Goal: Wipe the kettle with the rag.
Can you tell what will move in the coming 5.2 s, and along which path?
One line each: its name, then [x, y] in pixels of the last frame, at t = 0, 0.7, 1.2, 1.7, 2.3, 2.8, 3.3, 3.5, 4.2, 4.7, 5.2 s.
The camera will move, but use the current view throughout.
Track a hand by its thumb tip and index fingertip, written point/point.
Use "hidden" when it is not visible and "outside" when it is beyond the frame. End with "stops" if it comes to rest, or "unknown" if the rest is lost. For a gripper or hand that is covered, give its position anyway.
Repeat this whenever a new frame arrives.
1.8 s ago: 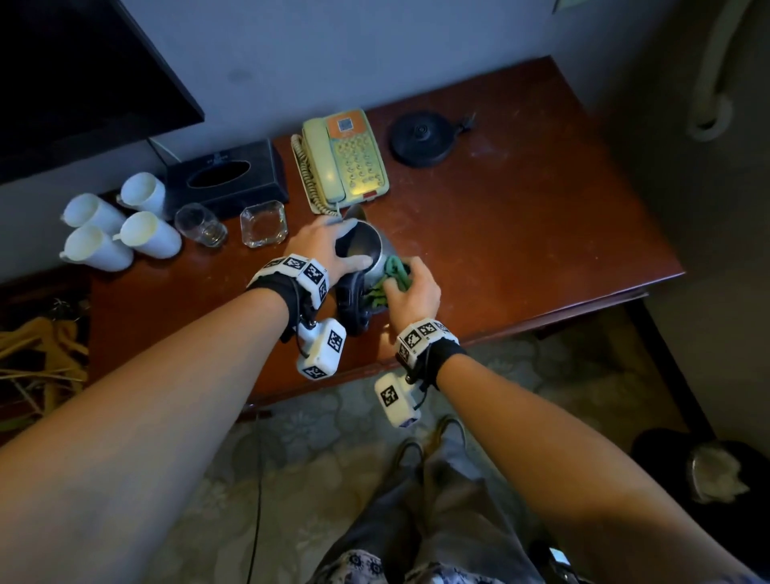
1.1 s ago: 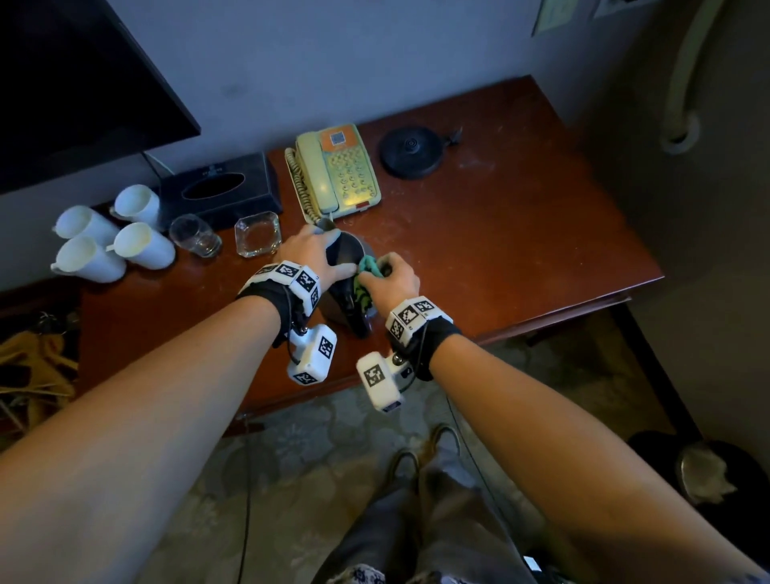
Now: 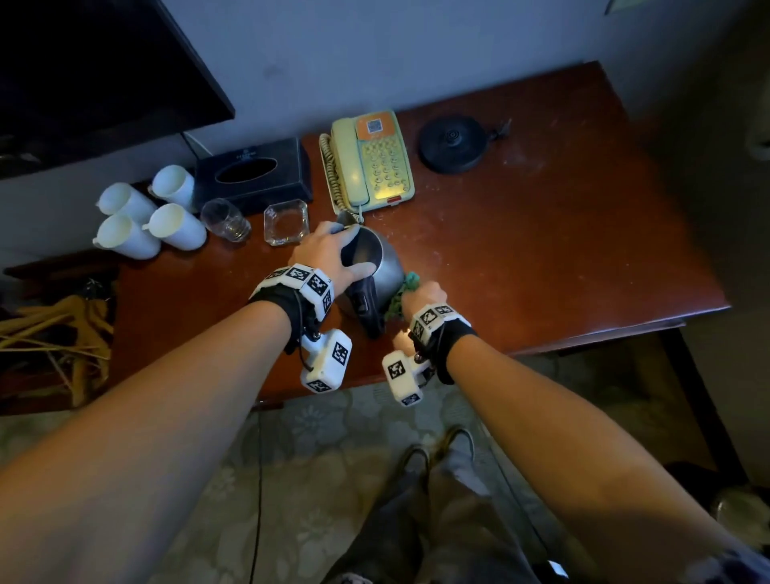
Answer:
green rag: [403, 294] [392, 333] [396, 312] [390, 330] [386, 330] [390, 313] [384, 313] [385, 309] [383, 308] [390, 317] [428, 295]
right hand: [411, 294]/[412, 301] [397, 326]/[397, 336] [407, 295]/[407, 310] [385, 319]/[388, 327] [389, 331]/[374, 323] [398, 312]/[383, 301] [385, 313]/[384, 309] [376, 313]/[382, 308] [375, 318]/[382, 310] [402, 316]/[392, 309] [429, 292]/[433, 277]

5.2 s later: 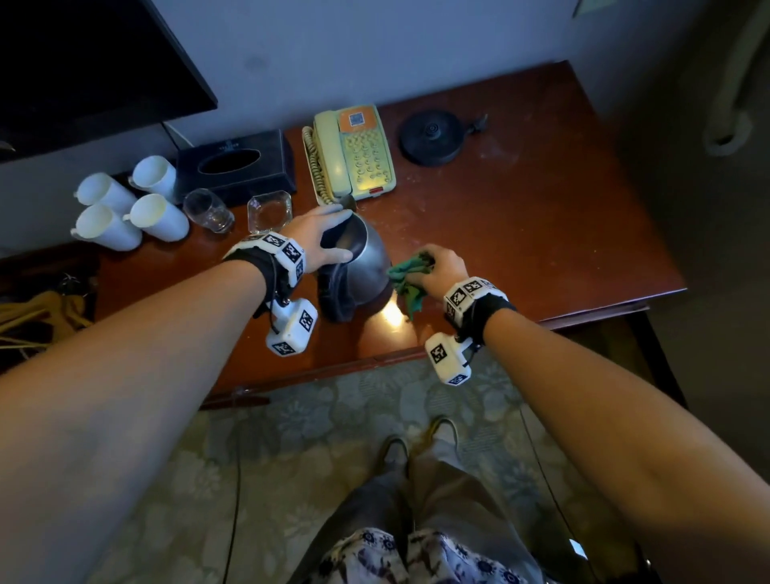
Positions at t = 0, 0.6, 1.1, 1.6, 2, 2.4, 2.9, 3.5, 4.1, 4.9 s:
steel electric kettle: [356, 261] [348, 264] [334, 282] [321, 272] [314, 269] [309, 265] [307, 262] [303, 266] [309, 279] [324, 267]
green rag: [409, 279] [384, 254] [283, 226] [280, 282] [283, 267] [296, 271] [317, 285] [300, 279] [257, 212] [362, 270]
left hand: [349, 255]/[346, 211] [310, 262]/[332, 210] [283, 246]/[286, 240] [269, 288]/[266, 277] [294, 274]/[276, 264] [299, 269]/[287, 249] [306, 264]/[300, 246] [297, 282]/[286, 266] [263, 230]/[255, 218] [316, 271]/[295, 261]
right hand: [410, 276]/[414, 262] [374, 246]/[374, 236] [287, 227]/[288, 215] [321, 258]/[320, 222] [310, 269]/[317, 219] [311, 267]/[318, 220] [314, 268]/[319, 221] [314, 269]/[318, 219] [250, 191]/[271, 204] [353, 266]/[354, 269]

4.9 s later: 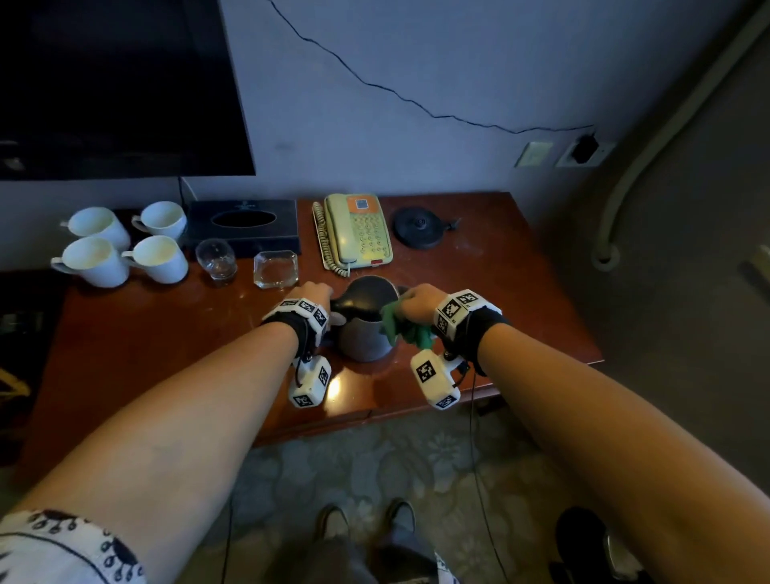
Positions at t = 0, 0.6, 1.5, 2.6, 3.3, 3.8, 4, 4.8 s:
steel electric kettle: [366, 318] [379, 313] [412, 230] [454, 174] [441, 188] stops
green rag: [402, 323] [393, 364] [491, 237] hidden hidden hidden hidden [483, 146]
left hand: [345, 323]/[325, 312] [358, 331]/[365, 338] [407, 238]/[361, 189] [453, 182]/[409, 164] [436, 201]/[402, 177] [438, 199]/[406, 179] [432, 203]/[403, 183] [465, 138]/[447, 152]
right hand: [395, 319]/[394, 321] [361, 347]/[385, 343] [448, 225]/[458, 229] [476, 171]/[473, 169] [463, 188]/[463, 184] [465, 191]/[466, 186] [461, 194]/[460, 190] [480, 127]/[463, 139]

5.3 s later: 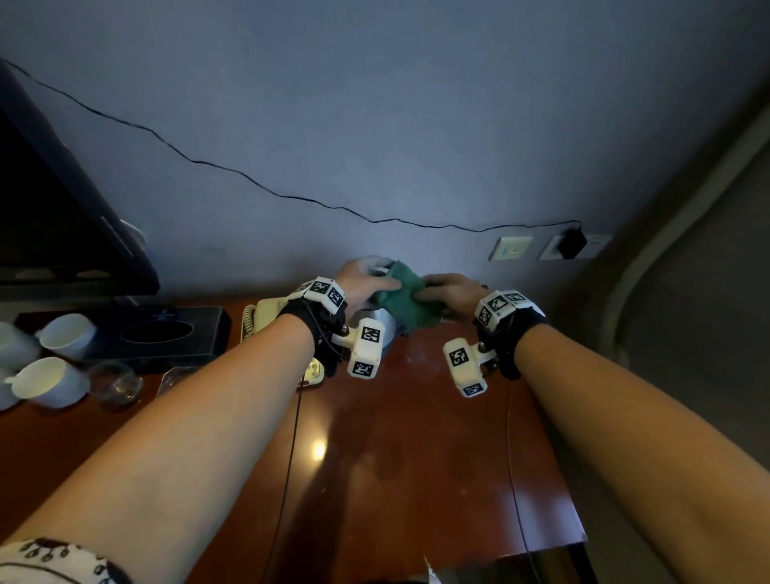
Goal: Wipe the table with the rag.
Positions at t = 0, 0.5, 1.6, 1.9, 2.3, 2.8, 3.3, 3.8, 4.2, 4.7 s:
green rag: [408, 296] [450, 326] [443, 360] [458, 332] [421, 337] [433, 299] [424, 356] [431, 297] [413, 341] [431, 386]
left hand: [399, 288]/[398, 271] [432, 316]/[422, 316] [414, 400]/[358, 363] [415, 399]/[359, 362] [413, 401]/[357, 363] [413, 399]/[358, 363] [414, 400]/[358, 363] [414, 399]/[360, 362] [413, 400]/[358, 362] [412, 392]/[364, 360]
right hand: [414, 295]/[409, 289] [445, 319]/[444, 319] [458, 364]/[443, 354] [469, 335]/[460, 326] [434, 336]/[417, 328] [442, 301]/[432, 294] [438, 357]/[419, 353] [438, 302]/[434, 293] [417, 341]/[404, 338] [435, 377]/[419, 380]

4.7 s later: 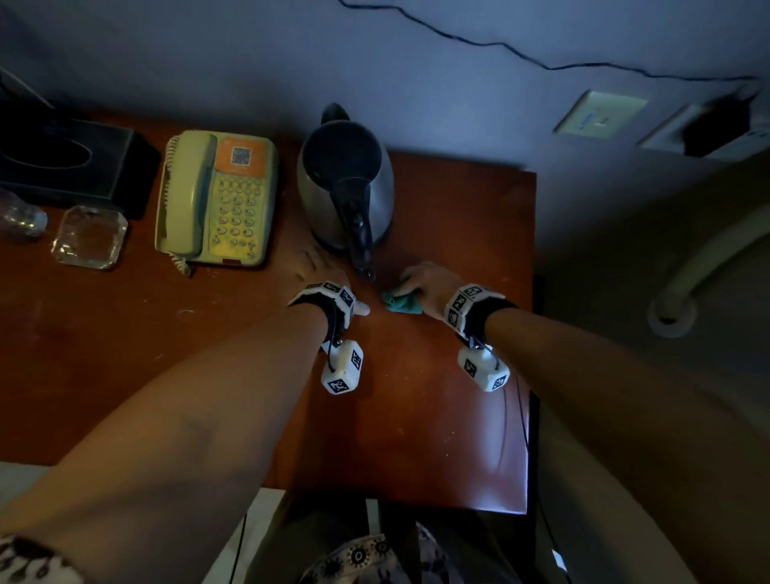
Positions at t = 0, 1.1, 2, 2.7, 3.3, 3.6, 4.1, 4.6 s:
steel electric kettle: [345, 187] [366, 167] [368, 161] stops
green rag: [402, 301] [417, 288] [369, 306] [302, 297] [305, 253] [298, 216] [293, 168] [278, 277]
round black kettle base: [344, 246] [361, 224] stops
left hand: [374, 303]/[323, 247] [398, 260]/[390, 244] [340, 337]/[308, 257] [279, 339]/[204, 291] [238, 319]/[153, 275] [233, 317]/[144, 267] [230, 316]/[143, 264] [218, 307]/[143, 264]
right hand: [410, 292]/[389, 290] [432, 288]/[417, 271] [389, 304]/[370, 292] [319, 292]/[306, 282] [316, 271]/[313, 247] [312, 230]/[304, 215] [299, 167]/[300, 160] [298, 287]/[268, 266]

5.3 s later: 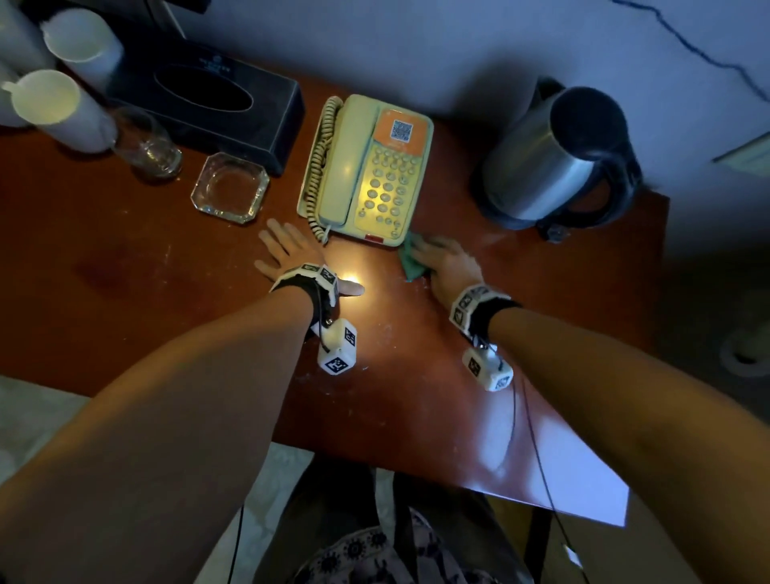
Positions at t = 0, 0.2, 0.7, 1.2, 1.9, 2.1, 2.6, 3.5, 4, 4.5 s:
green rag: [413, 256] [406, 300] [502, 239] [445, 272] [606, 331] [519, 310] [591, 348] [587, 412] [484, 355] [547, 457]
left hand: [353, 285]/[280, 226] [369, 295]/[290, 234] [379, 307]/[301, 246] [381, 306]/[301, 250] [421, 352]/[346, 281] [422, 351]/[345, 280] [424, 371]/[353, 298] [428, 370]/[356, 298] [443, 375]/[358, 305] [366, 407]/[341, 306]
right hand: [429, 266]/[410, 244] [424, 303]/[403, 295] [506, 269]/[508, 241] [464, 283]/[442, 260] [605, 365]/[613, 329] [523, 339]/[520, 303] [595, 381]/[603, 343] [582, 446]/[599, 410] [488, 382]/[490, 343] [549, 488]/[565, 446]

